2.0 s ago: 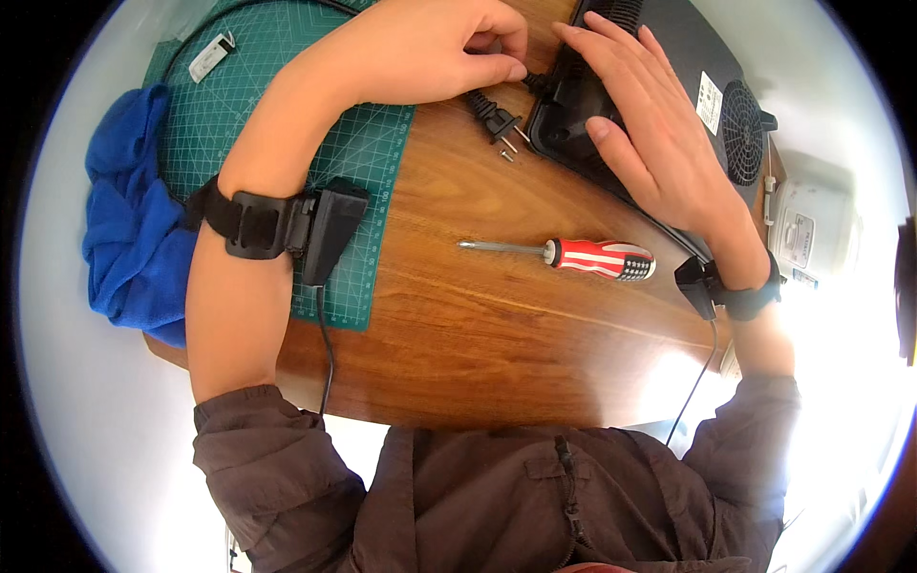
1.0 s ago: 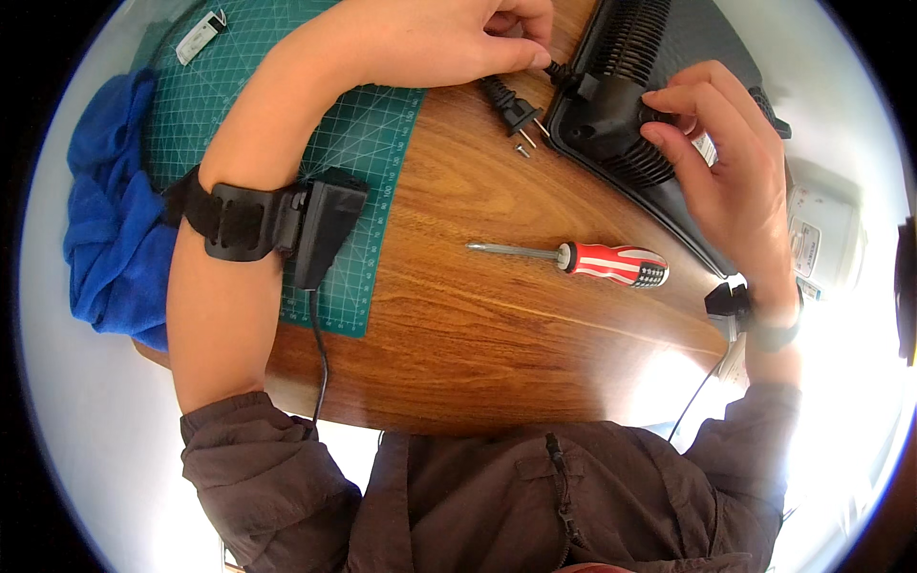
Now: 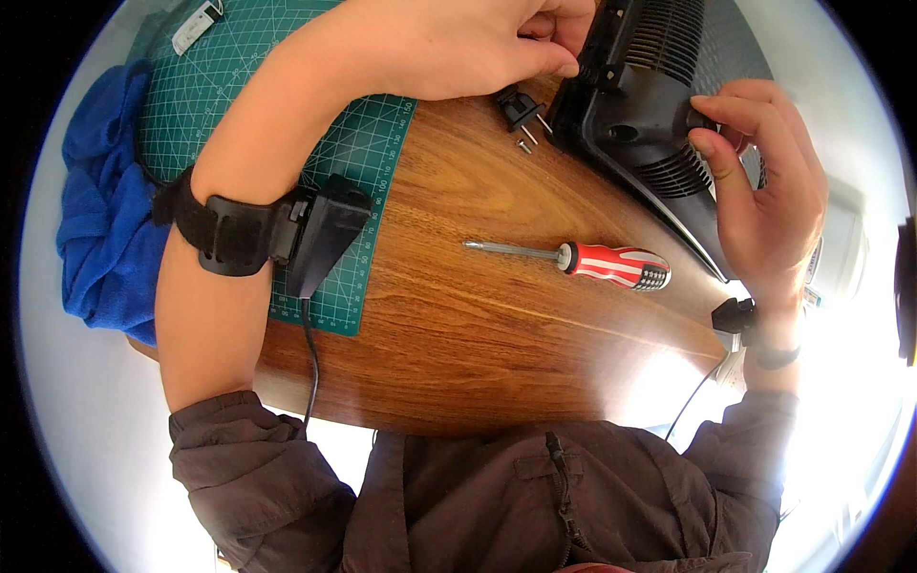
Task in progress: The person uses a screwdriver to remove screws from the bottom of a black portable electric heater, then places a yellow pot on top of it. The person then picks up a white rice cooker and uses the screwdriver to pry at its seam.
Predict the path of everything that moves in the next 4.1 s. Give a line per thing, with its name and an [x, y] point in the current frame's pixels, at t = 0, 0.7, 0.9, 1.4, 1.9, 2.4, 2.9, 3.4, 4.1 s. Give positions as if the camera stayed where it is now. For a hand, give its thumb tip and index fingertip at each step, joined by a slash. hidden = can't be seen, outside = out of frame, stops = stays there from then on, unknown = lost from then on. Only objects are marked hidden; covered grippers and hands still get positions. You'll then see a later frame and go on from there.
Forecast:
black portable electric heater: [673, 122] [658, 115] [652, 115] [661, 112] [656, 119] [657, 122] [654, 121] [651, 123] [666, 118]
right hand: [700, 132]/[708, 108] [678, 126]/[686, 106] [673, 126]/[680, 106] [667, 137]/[676, 108] [668, 135]/[682, 113] [668, 138]/[683, 117] [663, 132]/[683, 117] [663, 139]/[682, 119] [675, 135]/[688, 115]

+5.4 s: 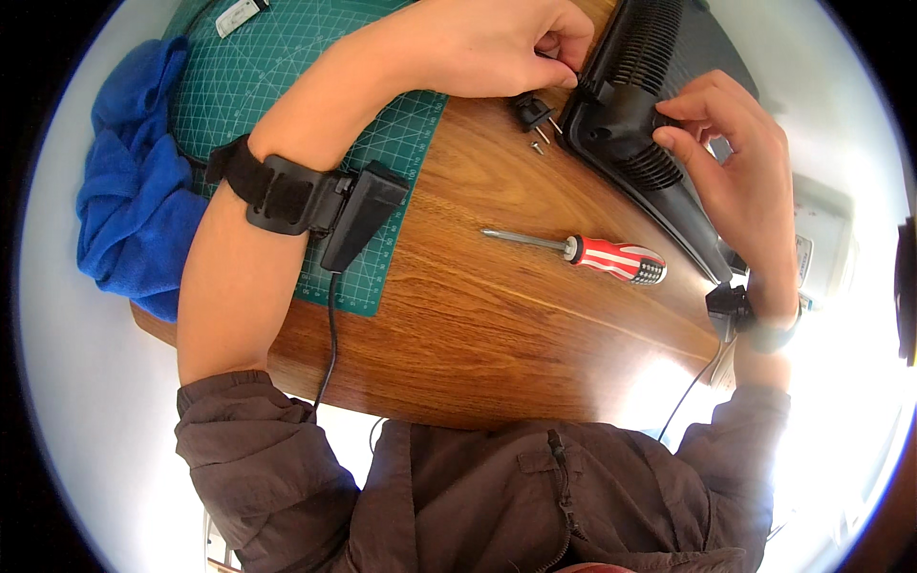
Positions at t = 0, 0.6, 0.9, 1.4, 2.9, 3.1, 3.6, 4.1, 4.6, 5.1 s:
black power cord with plug: [580, 83] [587, 91] [583, 94] [580, 92] [572, 95] [573, 95] [585, 95] [593, 100] stops
left hand: [570, 75]/[561, 62] [577, 80]/[569, 72] [570, 76]/[563, 70] [568, 78]/[560, 80] [563, 77]/[551, 79] [565, 77]/[556, 79] [571, 80]/[566, 81] [576, 89]/[573, 84] [578, 82]/[575, 76] [577, 86]/[579, 79]
right hand: [664, 129]/[674, 113] [672, 138]/[679, 118] [669, 135]/[675, 109] [643, 52]/[620, 39] [634, 79]/[614, 60] [635, 78]/[617, 61] [668, 38]/[641, 26] [670, 49]/[645, 29] [669, 60]/[646, 37] [651, 90]/[629, 65]

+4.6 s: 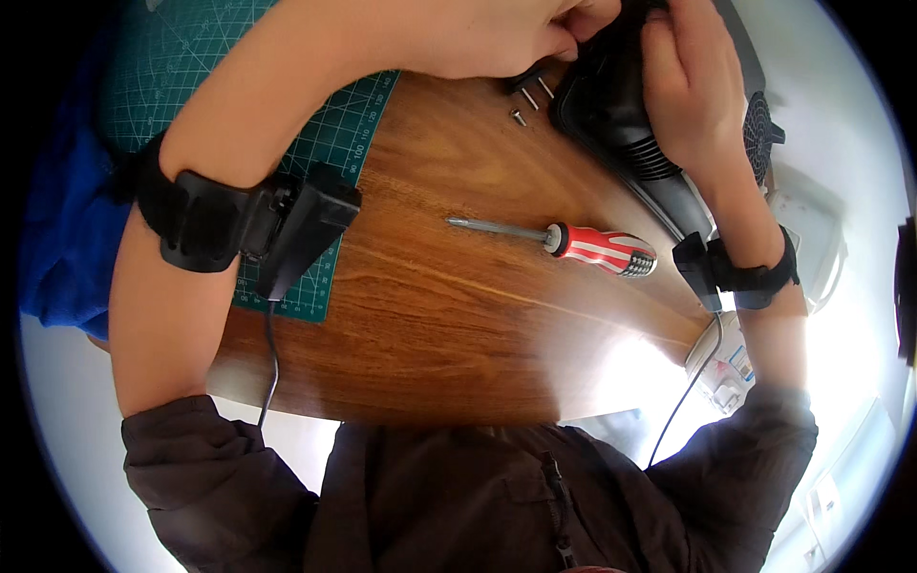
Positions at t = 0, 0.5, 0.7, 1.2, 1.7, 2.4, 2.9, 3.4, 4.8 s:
black portable electric heater: [648, 107] [657, 118] [658, 114] [665, 125] [668, 128] [678, 124] [682, 128] [679, 129] [674, 129]
black power cord with plug: [577, 60] [571, 51] [573, 52] [592, 48] [578, 49] [557, 31] [573, 48] [595, 60] [567, 51]
left hand: [558, 35]/[556, 29] [557, 40]/[559, 33] [558, 43]/[564, 33] [580, 46]/[581, 26] [574, 38]/[574, 30] [563, 27]/[550, 23] [576, 42]/[542, 38] [604, 61]/[584, 44] [562, 49]/[549, 53]
right hand: [672, 23]/outside [649, 53]/[624, 22] [669, 82]/[628, 37] [670, 54]/[615, 43] [661, 39]/[631, 43] [677, 43]/[660, 36] [691, 41]/[673, 32] [681, 37]/[666, 33] [668, 39]/[658, 35]

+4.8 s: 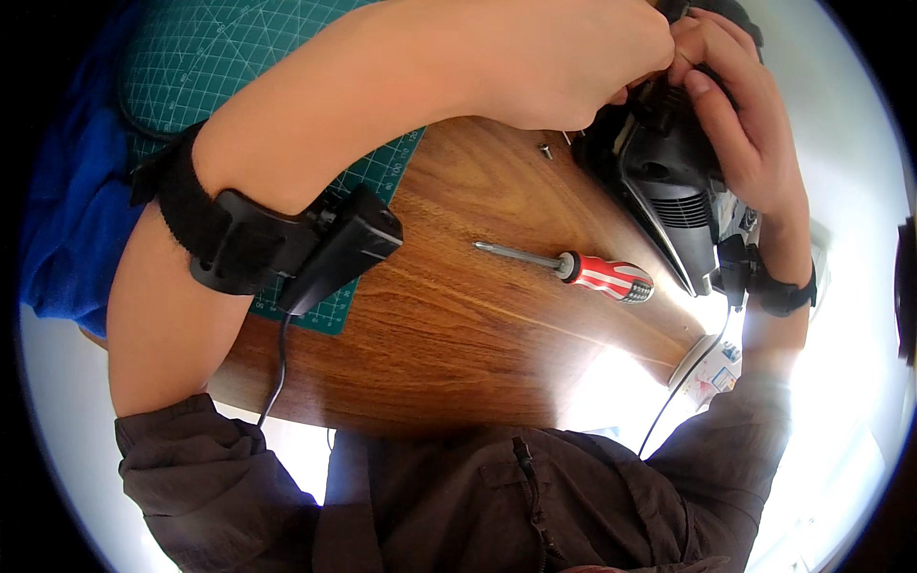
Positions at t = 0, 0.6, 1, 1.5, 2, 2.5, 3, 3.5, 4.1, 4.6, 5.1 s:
black portable electric heater: [681, 160] [669, 153] [666, 147] [662, 147] [664, 145] [678, 128] stops
black power cord with plug: [630, 97] [613, 102] [603, 103] [605, 103] [623, 97] [626, 105] stops
red and white striped screwdriver: [579, 269] [579, 269] [579, 269] [579, 269] [579, 269] [579, 269] [598, 254] [639, 234] [619, 259] [606, 250] [602, 265]
left hand: [610, 87]/[596, 88] [605, 97]/[585, 90] [608, 88]/[595, 96] [607, 84]/[585, 93] [623, 69]/[608, 64] outside/[634, 13] [582, 37]/[583, 58] [542, 119]/[566, 86] [531, 172]/[536, 132] [491, 175]/[504, 121] [453, 164]/[477, 132]
right hand: [699, 87]/[692, 83] [674, 78]/[652, 58] [685, 86]/[651, 45] [680, 79]/[640, 35] [671, 71]/[640, 35] [736, 207]/[742, 183] [594, 267]/[621, 238] [624, 259]/[626, 228] [608, 281]/[619, 247] [596, 278]/[611, 245] [599, 295]/[609, 256]

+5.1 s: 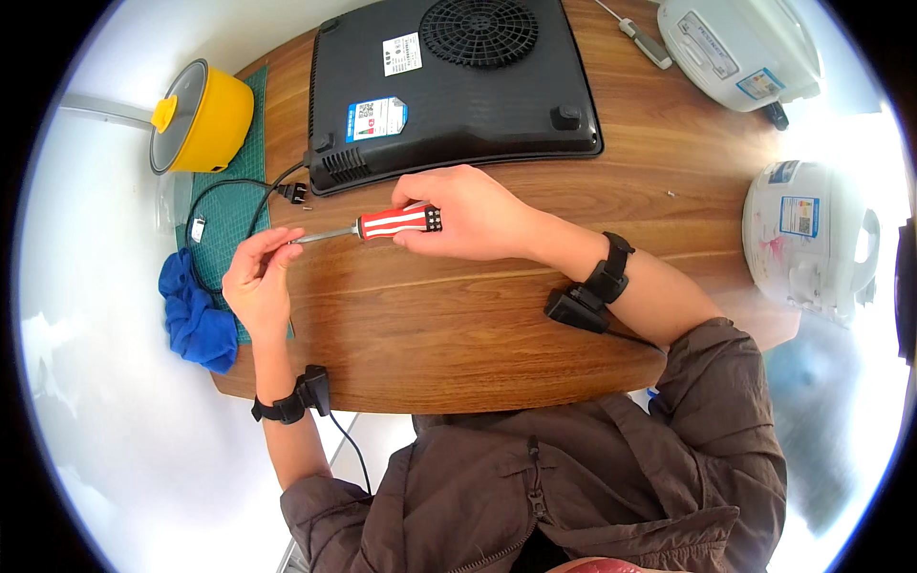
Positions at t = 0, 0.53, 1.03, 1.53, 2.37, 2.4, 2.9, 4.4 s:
red and white striped screwdriver: [372, 226] [381, 225] [330, 185] [187, 244] [226, 223] [223, 228] [237, 222] [246, 203]
left hand: [292, 245]/[282, 231] [306, 248]/[303, 235] [310, 204]/[305, 188] [305, 173]/[297, 165] [313, 177]/[308, 162] [312, 177]/[308, 162] [311, 176]/[316, 170] [302, 175]/[310, 159]
right hand: [402, 241]/[409, 213] [405, 237]/[411, 213] [381, 163]/[371, 116] [181, 206]/[135, 184] [226, 186]/[190, 163] [223, 190]/[187, 168] [230, 184]/[217, 164] [240, 158]/[229, 125]

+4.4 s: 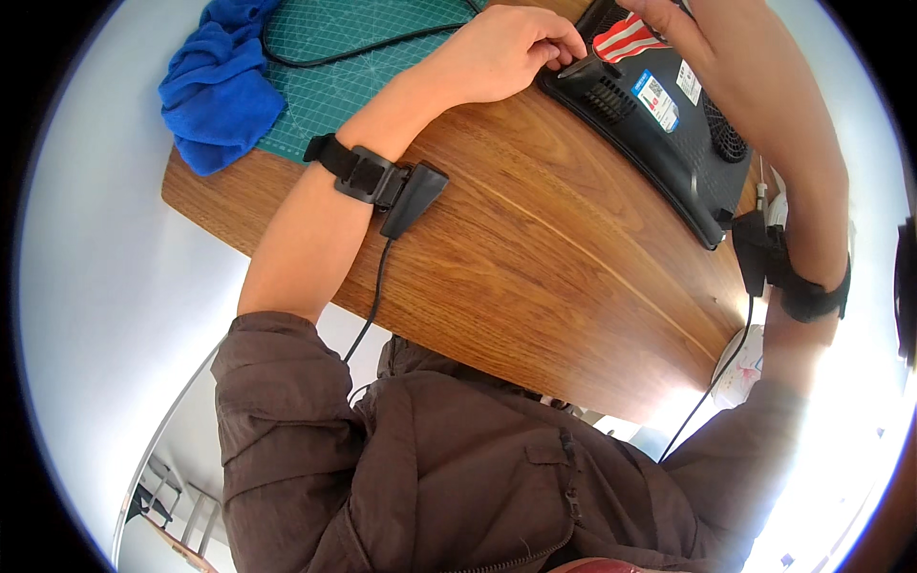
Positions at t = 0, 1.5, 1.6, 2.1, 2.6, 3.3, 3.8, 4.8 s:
red and white striped screwdriver: [619, 40] [611, 40] [613, 39] [616, 34] [835, 163] [818, 283] [793, 270] [788, 265]
left hand: [551, 46]/[574, 46] [552, 48]/[571, 45] [554, 49]/[572, 45] [556, 49]/[572, 47] [537, 29]/[551, 23] [687, 219]/[732, 184] [682, 217]/[725, 203] [687, 219]/[711, 189]
right hand: [657, 16]/outside outside [641, 4]/outside outside [840, 203]/[828, 177] [851, 302]/[860, 297] [811, 259]/[820, 256] [793, 265]/[806, 256]

